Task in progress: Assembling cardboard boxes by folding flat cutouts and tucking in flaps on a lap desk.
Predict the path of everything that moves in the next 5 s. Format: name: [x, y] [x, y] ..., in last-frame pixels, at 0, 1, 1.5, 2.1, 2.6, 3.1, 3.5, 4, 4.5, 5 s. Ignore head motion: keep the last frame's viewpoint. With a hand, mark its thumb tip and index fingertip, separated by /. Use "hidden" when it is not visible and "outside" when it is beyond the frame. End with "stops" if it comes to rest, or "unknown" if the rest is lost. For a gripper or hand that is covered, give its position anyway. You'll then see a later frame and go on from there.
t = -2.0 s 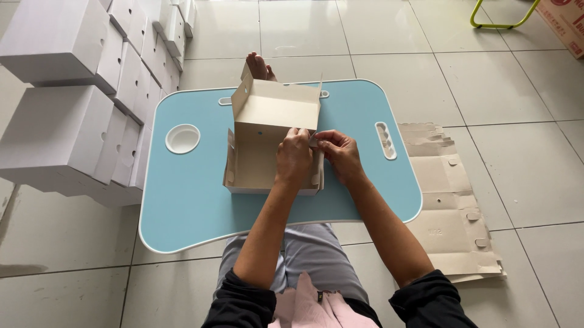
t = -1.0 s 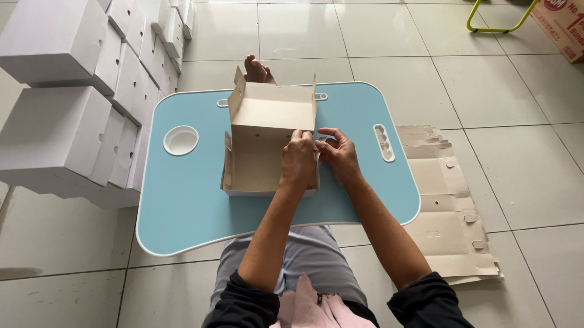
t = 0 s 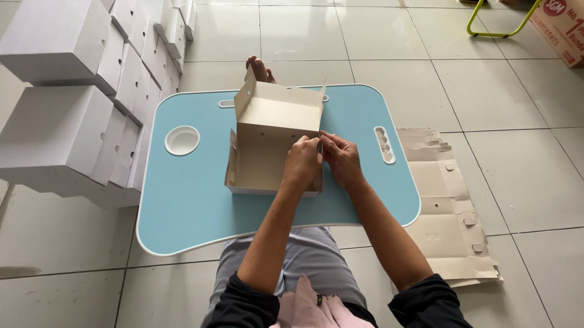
white cardboard box: [275, 148] [288, 148] [293, 145] [295, 146] [295, 146] [290, 146] [287, 148] [285, 144] [276, 133] [264, 130]
left hand: [315, 155]/[319, 150] [246, 153]/[234, 149] [243, 155]/[235, 141] [255, 157]/[239, 147] [252, 156]/[239, 145] [246, 149]/[244, 141] [224, 115]/[222, 116] [252, 119]/[249, 119] [230, 116]/[212, 105] [328, 147]/[297, 125]
right hand: [324, 139]/[319, 132] [309, 120]/[307, 108] [262, 153]/[255, 144] [262, 162]/[255, 149] [260, 165]/[253, 150] [251, 166]/[246, 156] [348, 88]/[342, 82] [317, 107]/[319, 101] [297, 119]/[328, 85] [288, 129]/[323, 96]

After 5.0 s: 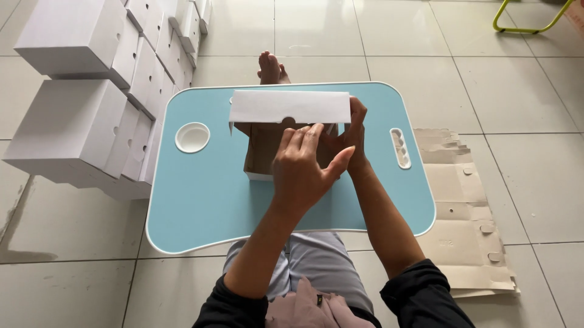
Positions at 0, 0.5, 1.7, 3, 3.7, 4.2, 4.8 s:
white cardboard box: [285, 130] [280, 132] [280, 116] [280, 124] [308, 126] [311, 128] [318, 132]
left hand: [352, 151]/[320, 127] [350, 129]/[318, 120] [325, 118]/[322, 117] [331, 119]/[331, 118] [271, 134]/[222, 93] [296, 123]/[251, 83] [285, 139]/[283, 114]
right hand: [308, 129]/[347, 97] [310, 132]/[335, 103] [332, 116]/[328, 112] [330, 118]/[338, 117] [356, 104]/[367, 95] [323, 120]/[336, 134] [307, 109]/[322, 122]

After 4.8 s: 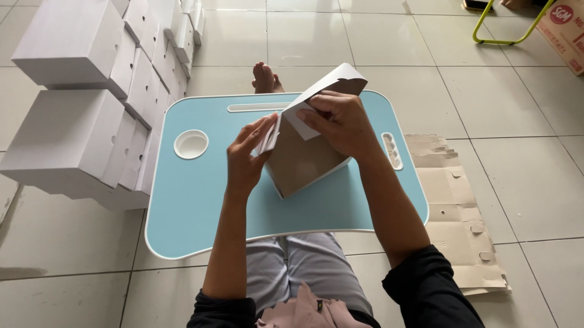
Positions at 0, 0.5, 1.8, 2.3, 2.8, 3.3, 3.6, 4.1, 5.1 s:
white cardboard box: [310, 135] [319, 130] [317, 131] [318, 136] [311, 135] [302, 146] [297, 151] stops
left hand: [279, 144]/[276, 119] [282, 136]/[277, 128] [277, 134]/[271, 132] [291, 133]/[254, 112] [264, 131]/[267, 122] [255, 130]/[260, 122] [248, 139]/[254, 120] [240, 143]/[243, 121] [263, 187]/[245, 171]
right hand: [299, 113]/[314, 126] [289, 130]/[294, 136] [283, 136]/[284, 128] [283, 130]/[280, 116] [350, 144]/[367, 105] [349, 128]/[347, 128] [335, 136]/[325, 116] [340, 139]/[327, 118] [294, 177]/[290, 158]

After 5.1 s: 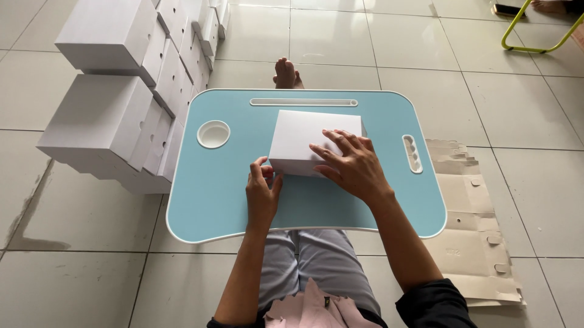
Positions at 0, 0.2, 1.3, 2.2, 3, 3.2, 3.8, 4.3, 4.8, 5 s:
white cardboard box: [316, 143] [316, 144] [324, 138] [322, 134] [238, 131] [173, 124] [38, 113] [114, 122] stops
left hand: [282, 176]/[265, 158] [285, 173]/[263, 147] [362, 166]/[365, 139] [313, 134]/[304, 113] [217, 142]/[190, 127] [155, 147]/[111, 132] [36, 145]/outside [104, 119]/[32, 117] [300, 147]/[292, 128] [321, 150]/[314, 131]
right hand: [314, 167]/[312, 147] [333, 161]/[336, 135] [366, 184]/[367, 165] [332, 134]/[348, 114] [277, 114]/[277, 110] [229, 102]/[221, 91] [85, 83]/[82, 70] [207, 116]/[203, 104] [313, 145]/[315, 131] [362, 151]/[365, 138]

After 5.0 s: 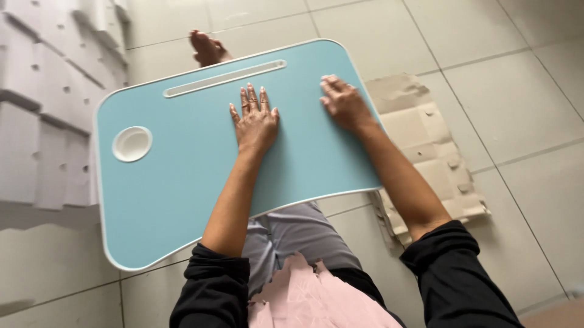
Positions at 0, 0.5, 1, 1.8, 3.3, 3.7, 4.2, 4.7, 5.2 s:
flat cardboard box cutout: [422, 159] [441, 158] [430, 155] [396, 82] [194, 179] [221, 155] [225, 152] [200, 205] [201, 165]
left hand: [275, 110]/[262, 90] [292, 102]/[279, 81] [278, 101]/[265, 78] [270, 90]/[252, 71] [227, 191]/[202, 162] [287, 212]/[279, 183] [241, 223]/[232, 192] [205, 213]/[201, 204] [250, 125]/[252, 103]
right hand: [321, 99]/[322, 83] [385, 180]/[403, 155] [396, 166]/[395, 172] [373, 78]/[382, 91] [327, 165]/[323, 162] [284, 190]/[283, 167] [315, 204]/[320, 162] [344, 171]/[341, 167] [303, 85]/[309, 69]

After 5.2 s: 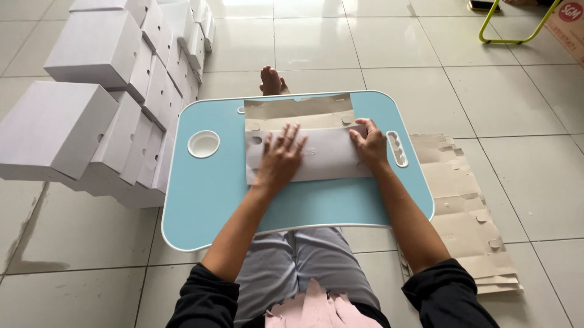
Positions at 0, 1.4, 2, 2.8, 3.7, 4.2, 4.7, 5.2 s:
left hand: [301, 153]/[307, 136] [311, 164]/[313, 144] [309, 155]/[305, 128] [275, 132]/[265, 117] [263, 134]/[255, 117] [260, 132]/[250, 116] [299, 144]/[298, 124] [264, 152]/[258, 132]
right hand: [349, 131]/[355, 120] [305, 99]/[309, 92] [308, 119]/[310, 117] [276, 130]/[279, 117] [330, 125]/[344, 112] [283, 134]/[286, 118] [338, 121]/[350, 109] [337, 121]/[347, 107]

